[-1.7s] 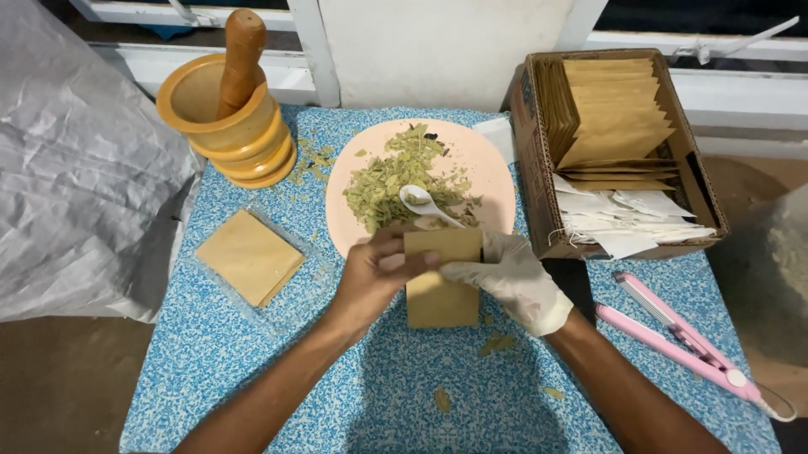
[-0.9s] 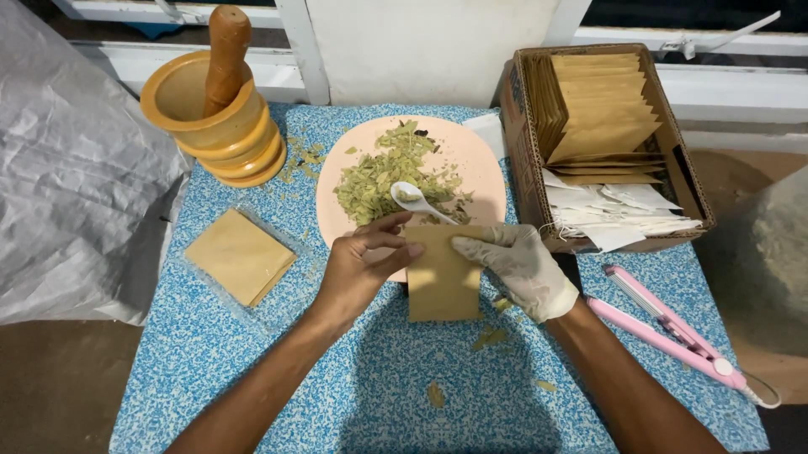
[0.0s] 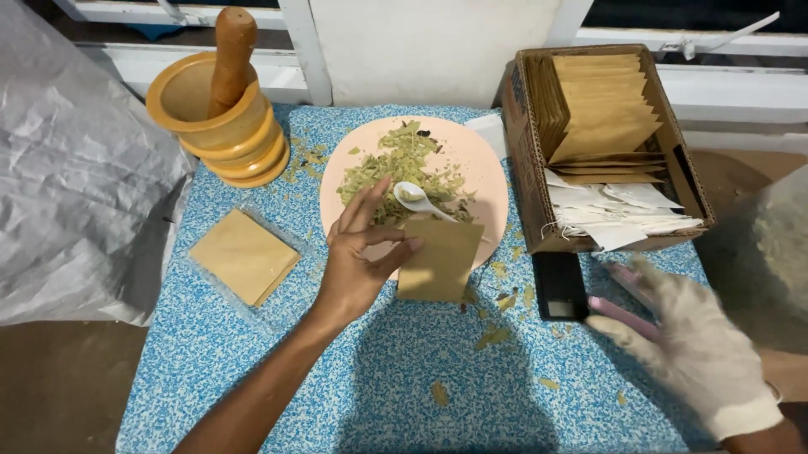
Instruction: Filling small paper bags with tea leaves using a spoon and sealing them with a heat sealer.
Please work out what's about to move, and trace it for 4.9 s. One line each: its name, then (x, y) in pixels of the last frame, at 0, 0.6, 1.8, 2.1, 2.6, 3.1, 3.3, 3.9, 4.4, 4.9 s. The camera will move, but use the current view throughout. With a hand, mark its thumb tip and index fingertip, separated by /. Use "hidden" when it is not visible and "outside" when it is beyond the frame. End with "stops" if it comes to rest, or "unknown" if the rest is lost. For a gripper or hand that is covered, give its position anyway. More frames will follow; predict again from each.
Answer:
brown paper pouch: (439, 260) (437, 264) (445, 277) (446, 278) (445, 280) (445, 281) (445, 283) (446, 285) (448, 284) (453, 288)
pink heat sealer: (635, 310) (671, 327) (478, 239) (487, 234) (484, 237) (482, 236) (483, 236) (499, 243) (514, 243) (537, 246)
left hand: (419, 243)/(419, 238) (418, 244)/(418, 241) (432, 257)/(433, 250) (433, 259)/(435, 250) (434, 262)/(437, 250) (435, 262)/(437, 248) (435, 259)/(435, 249) (436, 255)/(433, 250) (439, 255)/(438, 252) (445, 257)/(446, 253)
right hand: (595, 327)/(629, 262) (648, 347)/(644, 306) (490, 267)/(480, 211) (508, 250)/(489, 225) (481, 272)/(474, 237) (481, 272)/(473, 239) (480, 268)/(475, 239) (479, 266)/(482, 241) (486, 270)/(485, 243) (491, 276)/(489, 248)

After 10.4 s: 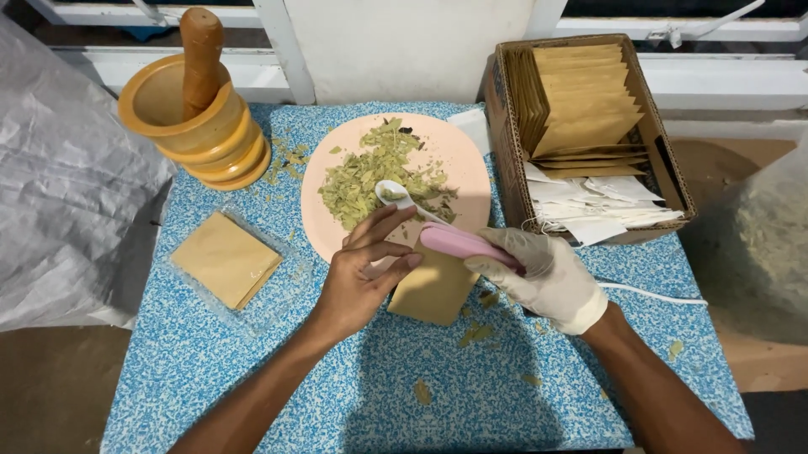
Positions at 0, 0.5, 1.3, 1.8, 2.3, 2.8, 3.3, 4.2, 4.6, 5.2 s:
brown paper pouch: (432, 286) (432, 286) (432, 286) (432, 289) (432, 291) (431, 288) (425, 266) stops
pink heat sealer: (476, 247) (476, 249) (476, 248) (476, 249) (475, 252) (477, 251) (573, 281) (633, 298) (653, 314) (653, 314)
left hand: (418, 257)/(420, 259) (417, 258)/(419, 259) (419, 258)/(420, 259) (418, 259)/(420, 260) (422, 262)/(423, 261) (423, 264)/(427, 257) (407, 251)/(410, 253) (405, 249)/(415, 243) (406, 250)/(414, 242) (412, 252)/(414, 252)
right hand: (464, 267)/(466, 239) (463, 266)/(467, 241) (466, 269)/(469, 241) (467, 269)/(468, 241) (468, 272)/(471, 243) (477, 279)/(456, 229) (569, 314)/(571, 249) (615, 322)/(649, 279) (624, 275)/(628, 269) (430, 262)/(397, 218)

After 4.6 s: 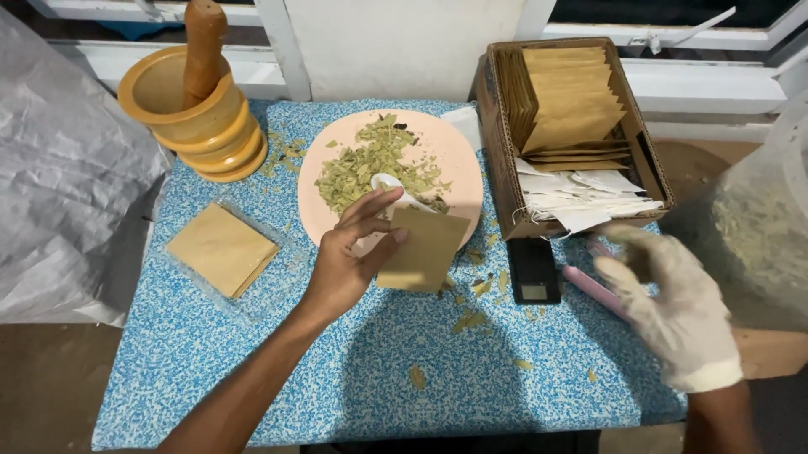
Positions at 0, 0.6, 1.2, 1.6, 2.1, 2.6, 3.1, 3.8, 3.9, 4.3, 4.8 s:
brown paper pouch: (422, 250) (421, 253) (461, 201) (543, 127) (583, 114) (576, 120) (564, 125) (564, 127) (566, 127) (581, 123) (581, 123)
left hand: (403, 234)/(411, 228) (409, 237)/(411, 238) (423, 209)/(424, 204) (510, 123)/(505, 134) (569, 105)/(564, 96) (560, 108)/(559, 105) (547, 130)/(546, 131) (546, 141)/(544, 141) (547, 141)/(547, 136) (563, 159)/(548, 158) (555, 172)/(553, 162)
right hand: (610, 257)/(614, 254) (426, 246)/(394, 204) (489, 200)/(465, 160) (575, 125)/(559, 59) (603, 101)/(595, 87) (605, 112)/(593, 99) (589, 137)/(582, 132) (587, 143)/(582, 139) (588, 142)/(583, 135) (600, 167)/(595, 173) (593, 179)/(590, 179)

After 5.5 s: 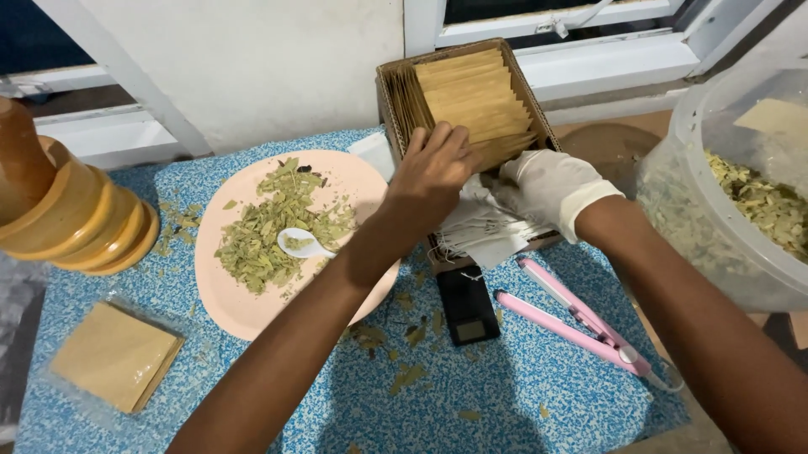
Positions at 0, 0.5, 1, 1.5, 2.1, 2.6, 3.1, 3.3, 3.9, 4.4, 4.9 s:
white tea bag: hidden hidden (505, 198) (503, 200) (491, 161) (365, 267) (363, 313) (364, 303) (361, 329) (367, 324) (365, 321)
left hand: (470, 154)/(473, 166) (469, 165)/(465, 181) (496, 178)/(478, 188) (484, 164)/(477, 190) (460, 183)/(458, 177) (352, 273)/(349, 278) (354, 309)/(339, 303) (360, 308)/(335, 269) (346, 305)/(346, 301) stops
right hand: (500, 192)/(503, 186) (504, 193)/(503, 181) (507, 199)/(504, 184) (500, 198)/(510, 182) (510, 165)/(504, 153) (367, 264)/(352, 241) (356, 305)/(354, 294) (356, 299)/(362, 297) (348, 316)/(342, 307) (354, 323)/(348, 308) (351, 310)/(346, 303)

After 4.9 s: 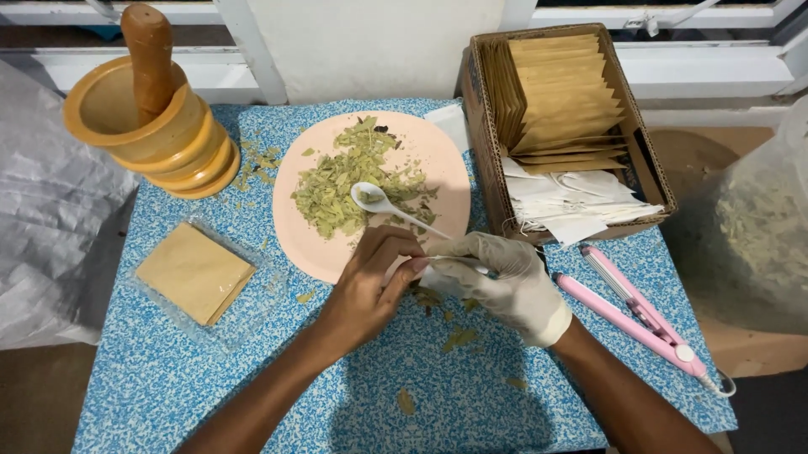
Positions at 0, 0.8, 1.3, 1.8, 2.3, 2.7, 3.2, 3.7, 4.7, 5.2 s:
white tea bag: (441, 276) (437, 272) (442, 267) (457, 271) (449, 272) (442, 274) (441, 277) (443, 284) (440, 291) (437, 251)
left hand: (422, 262)/(421, 260) (421, 265)/(417, 260) (419, 269)/(423, 259) (423, 271)/(428, 274) (434, 275)/(422, 242) (433, 272)/(425, 264) (434, 276)/(430, 270) (436, 282)/(428, 263) (432, 272)/(427, 261) (423, 262)/(419, 253)
right hand: (432, 263)/(427, 256) (436, 262)/(429, 255) (445, 261)/(436, 248) (449, 251)/(453, 238) (437, 263)/(435, 248) (437, 264)/(436, 245) (438, 260)/(439, 243) (435, 266)/(438, 248) (440, 265)/(438, 251) (431, 253)/(430, 217)

